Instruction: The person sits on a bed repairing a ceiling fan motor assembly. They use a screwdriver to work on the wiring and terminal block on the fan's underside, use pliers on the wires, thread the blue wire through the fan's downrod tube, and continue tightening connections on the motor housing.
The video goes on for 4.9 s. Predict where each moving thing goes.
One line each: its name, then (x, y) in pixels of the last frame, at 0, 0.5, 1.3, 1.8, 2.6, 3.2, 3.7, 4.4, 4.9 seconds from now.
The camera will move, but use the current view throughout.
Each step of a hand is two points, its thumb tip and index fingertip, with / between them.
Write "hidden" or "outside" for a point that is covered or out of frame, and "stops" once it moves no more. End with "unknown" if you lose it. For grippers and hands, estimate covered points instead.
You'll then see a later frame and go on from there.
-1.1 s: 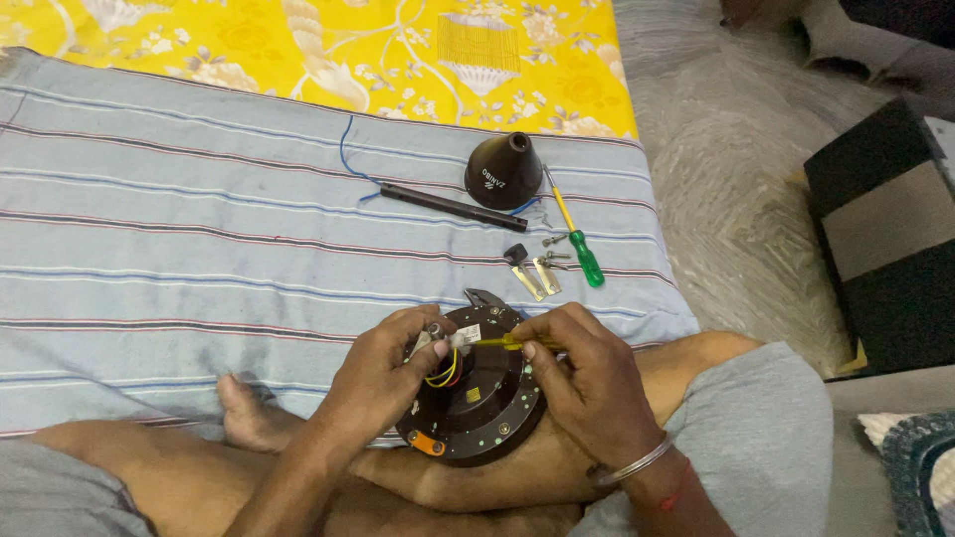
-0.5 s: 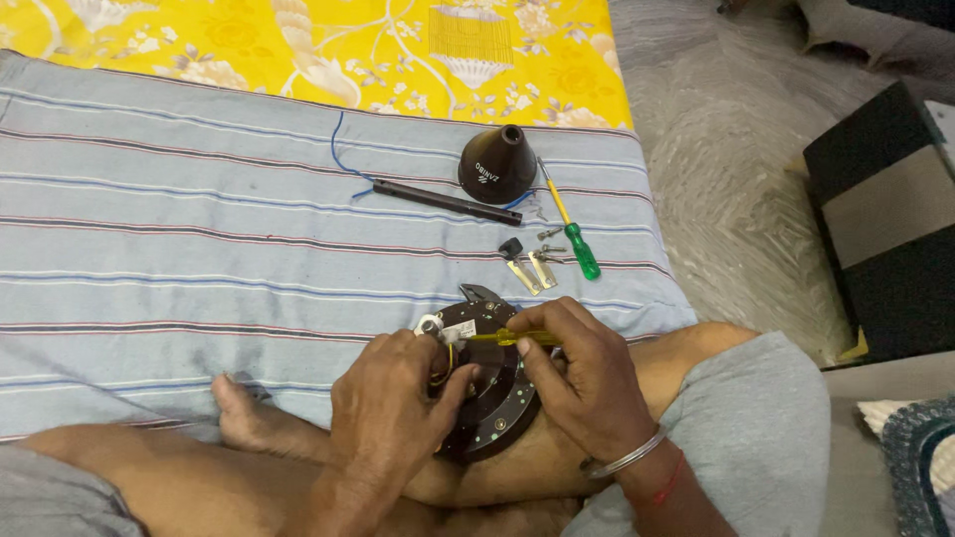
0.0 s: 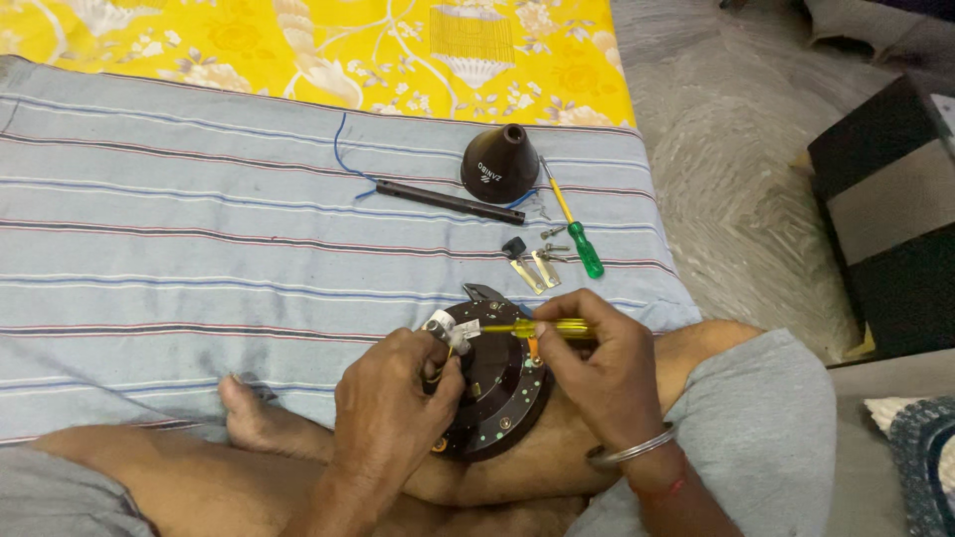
translucent yellow tester screwdriver: (530, 328) (478, 336) (481, 341) (497, 339) (517, 369) (516, 357) stops
right hand: (541, 326)/(544, 315) (466, 356)/(468, 323) (469, 349)/(476, 330) (495, 353)/(497, 316) (510, 374)/(515, 350) (510, 361)/(525, 345) (508, 363)/(519, 342) (508, 366)/(508, 347) (507, 367)/(507, 349)

